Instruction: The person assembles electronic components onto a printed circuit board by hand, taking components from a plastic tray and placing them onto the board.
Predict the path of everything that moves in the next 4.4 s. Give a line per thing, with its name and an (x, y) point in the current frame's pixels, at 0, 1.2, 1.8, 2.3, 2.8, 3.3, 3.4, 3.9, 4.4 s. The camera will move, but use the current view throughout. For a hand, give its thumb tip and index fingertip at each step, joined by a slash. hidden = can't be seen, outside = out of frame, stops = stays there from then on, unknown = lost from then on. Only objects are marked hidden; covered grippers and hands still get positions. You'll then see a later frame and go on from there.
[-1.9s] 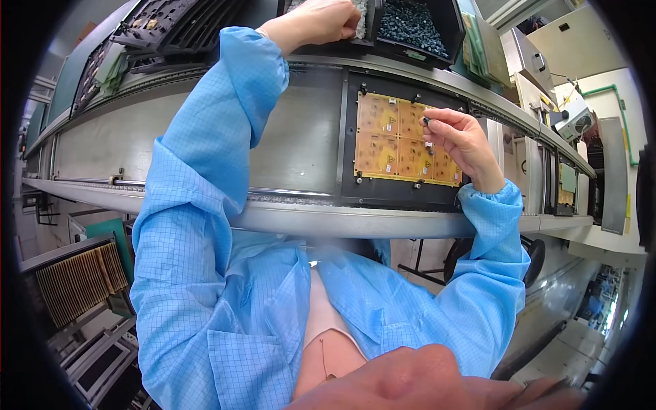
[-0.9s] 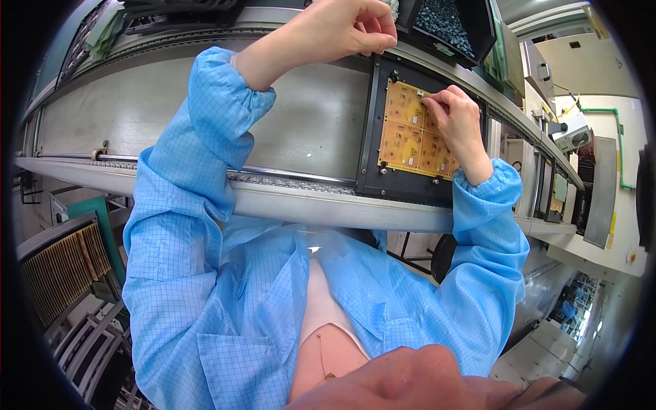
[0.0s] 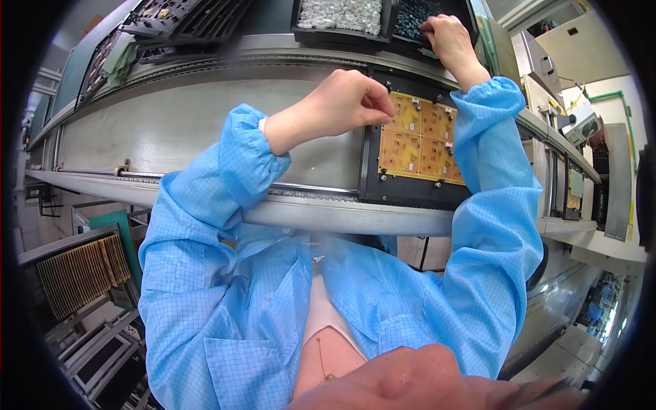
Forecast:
yellow circuit board panel: (421, 136) (421, 136) (421, 136) (421, 136) (421, 136) (421, 136) (421, 136) (421, 136) (405, 129)
black board carrier tray: (421, 139) (421, 139) (421, 139) (421, 139) (421, 139) (421, 139) (421, 139) (421, 139) (403, 132)
small white connector: (392, 119) (408, 127) (386, 122) stops
small dark capacitor: hidden (434, 111) (432, 135) (395, 121) (391, 125) (392, 128) stops
left hand: (384, 120)/(387, 113) (410, 133)/(408, 126) (340, 150)/(355, 149) (299, 102)/(314, 104) (303, 86)/(320, 87) (308, 91)/(323, 93) (308, 92)/(322, 93) (256, 88)/(274, 85) (136, 38)/(123, 39)
right hand: (426, 32)/(424, 26) (452, 124)/(449, 118) (442, 145)/(432, 133) (391, 128)/(388, 122) (386, 129)/(382, 121) (383, 131)/(385, 123) (385, 129)/(390, 123) (417, 125)/(418, 124) (460, 125)/(460, 131)

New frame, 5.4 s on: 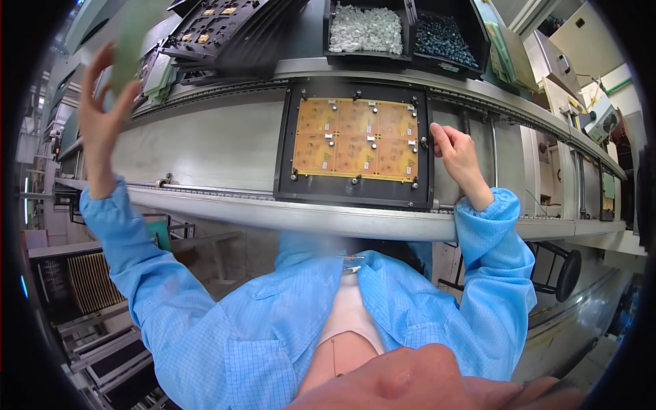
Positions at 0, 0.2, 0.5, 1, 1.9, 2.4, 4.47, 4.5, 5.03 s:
yellow circuit board panel: (356, 138) (367, 139) (384, 152) (387, 148) (488, 190) stops
black board carrier tray: (356, 143) (367, 144) (384, 145) (387, 140) (486, 172) stops
green cover plate: (130, 46) (363, 88) (403, 124) (398, 121) (353, 111) (492, 153) stops
black board carrier tray: (213, 25) (213, 25) (213, 25) (213, 25) (213, 25) (213, 25) (238, 87) (253, 96) (321, 145)
left hand: (141, 81)/(118, 48) (300, 120)/(307, 59) (347, 145)/(371, 99) (349, 143)/(369, 99) (304, 147)/(317, 95) (306, 149)/(315, 98) (131, 157)/(140, 150) (142, 160)/(152, 153) (242, 167)/(256, 170)
right hand: (434, 125)/(434, 140) (439, 127)/(436, 138) (442, 126)/(440, 124) (438, 126)/(439, 122) (425, 143)/(424, 122) (422, 144)/(424, 135) (380, 119)/(374, 125) (379, 112)/(367, 119) (386, 111)/(373, 127)

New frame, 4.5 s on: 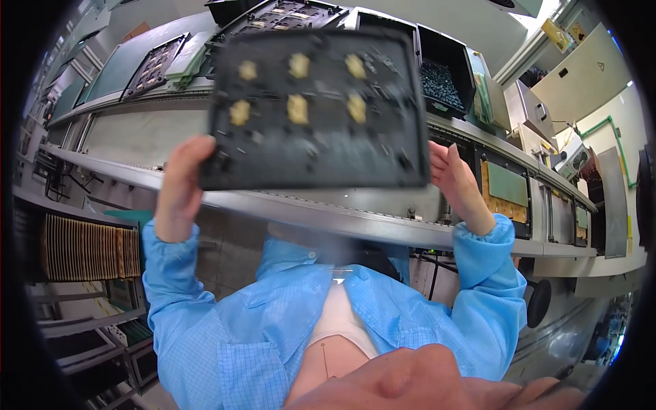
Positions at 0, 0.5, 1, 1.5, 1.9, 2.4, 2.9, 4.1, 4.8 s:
black board carrier tray: (316, 110) (359, 167) (383, 155) (394, 122) (381, 152) (380, 162) stops
yellow circuit board panel: hidden hidden hidden (46, 220) (42, 243) (320, 145) (384, 134) (377, 158) (380, 155)
left hand: (198, 142)/(211, 138) (296, 175)/(304, 181) (238, 150)/(225, 139) (51, 209)/(35, 223) (55, 254)/(50, 244) (315, 211)/(326, 199) (310, 153)/(321, 144) (320, 161)/(330, 147) (332, 163)/(340, 147)
right hand: (443, 149)/(423, 152) (425, 147)/(408, 158) (444, 151)/(438, 148) (452, 105)/(450, 99) (436, 126)/(434, 112) (374, 138)/(358, 125) (415, 111)/(405, 101) (403, 143)/(395, 130) (414, 178)/(414, 162)

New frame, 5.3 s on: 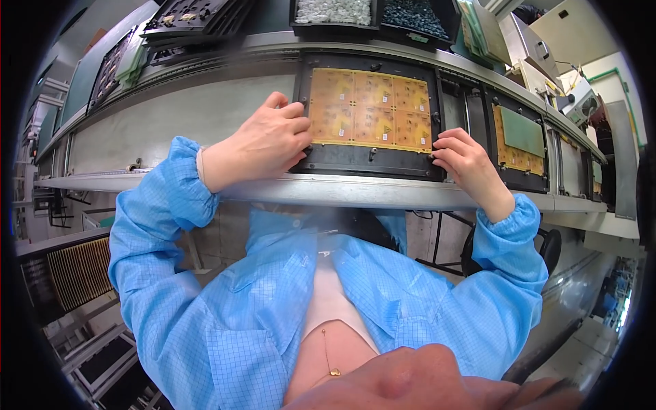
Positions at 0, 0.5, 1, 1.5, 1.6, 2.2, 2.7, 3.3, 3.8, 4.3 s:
left hand: (298, 156)/(296, 145) (293, 155)/(293, 148) (305, 143)/(307, 135) (378, 163)/(371, 145) (382, 164)/(374, 148) (388, 156)/(370, 155) (321, 118)/(324, 102) (304, 90)/(298, 82) (289, 69)/(291, 67) (323, 15)/(319, 14)
right hand: (438, 163)/(440, 155) (444, 157)/(441, 153) (443, 154)/(439, 149) (392, 68)/(392, 60) (390, 67)/(391, 61) (391, 71)/(398, 69) (437, 87)/(439, 81) (434, 88)/(435, 86) (420, 90)/(420, 88) (394, 96)/(395, 92)

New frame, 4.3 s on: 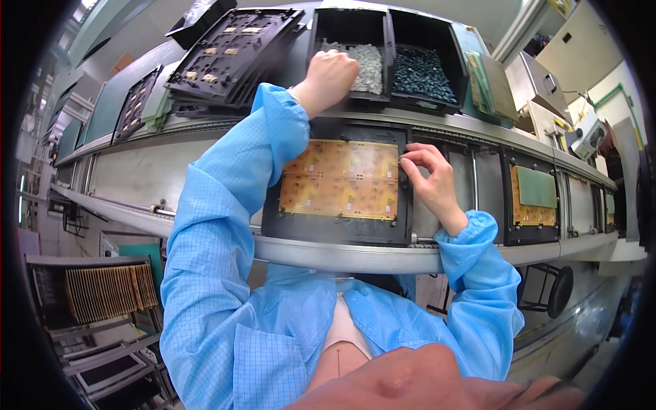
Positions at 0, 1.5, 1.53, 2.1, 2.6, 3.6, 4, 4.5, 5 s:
small dark capacitor: hidden hidden hidden hidden (416, 152) (400, 159) stops
small white connector: hidden hidden hidden hidden hidden hidden hidden (353, 156) (402, 182)
left hand: (343, 81)/(339, 79) (386, 146)/(391, 141) (386, 146)/(391, 141) (389, 133)/(386, 133) (349, 91)/(346, 87) (351, 136)/(356, 131) (353, 140)/(360, 138) (361, 156)/(371, 153) (397, 179)/(402, 173)
right hand: (407, 164)/(408, 159) (431, 145)/(428, 138) (430, 145)/(426, 138) (440, 139)/(431, 130) (423, 153)/(416, 143) (417, 160)/(413, 154) (429, 133)/(426, 125) (419, 82)/(419, 78) (422, 80)/(418, 81)

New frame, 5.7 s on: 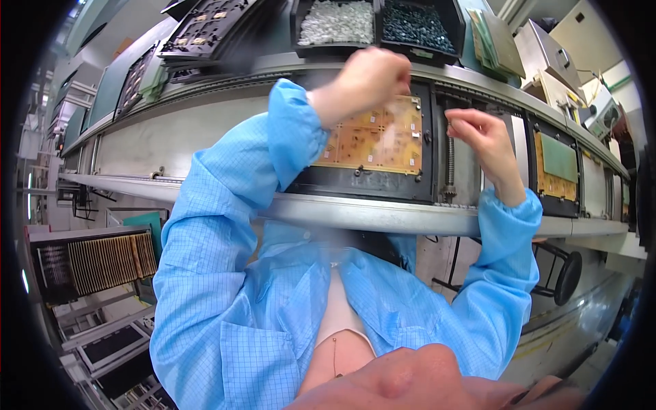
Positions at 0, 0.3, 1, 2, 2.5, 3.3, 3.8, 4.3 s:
small dark capacitor: hidden (443, 144) (435, 145) (434, 144) (399, 143) stops
small white connector: hidden hidden hidden hidden (350, 84) (354, 96) (357, 96) hidden
small dark capacitor: hidden hidden hidden hidden hidden hidden (418, 41) (405, 67)
left hand: (395, 85)/(393, 79) (360, 32)/(357, 29) (356, 42)/(358, 36) (350, 66)/(351, 60) (345, 86)/(348, 78) (351, 96)/(352, 92) (353, 94)/(353, 92) (357, 95)/(356, 95)
right hand: (454, 123)/(445, 115) (453, 146)/(445, 138) (443, 150)/(441, 131) (442, 142)/(445, 133) (461, 130)/(464, 123) (425, 29)/(421, 24) (424, 42)/(419, 34) (413, 72)/(405, 60)

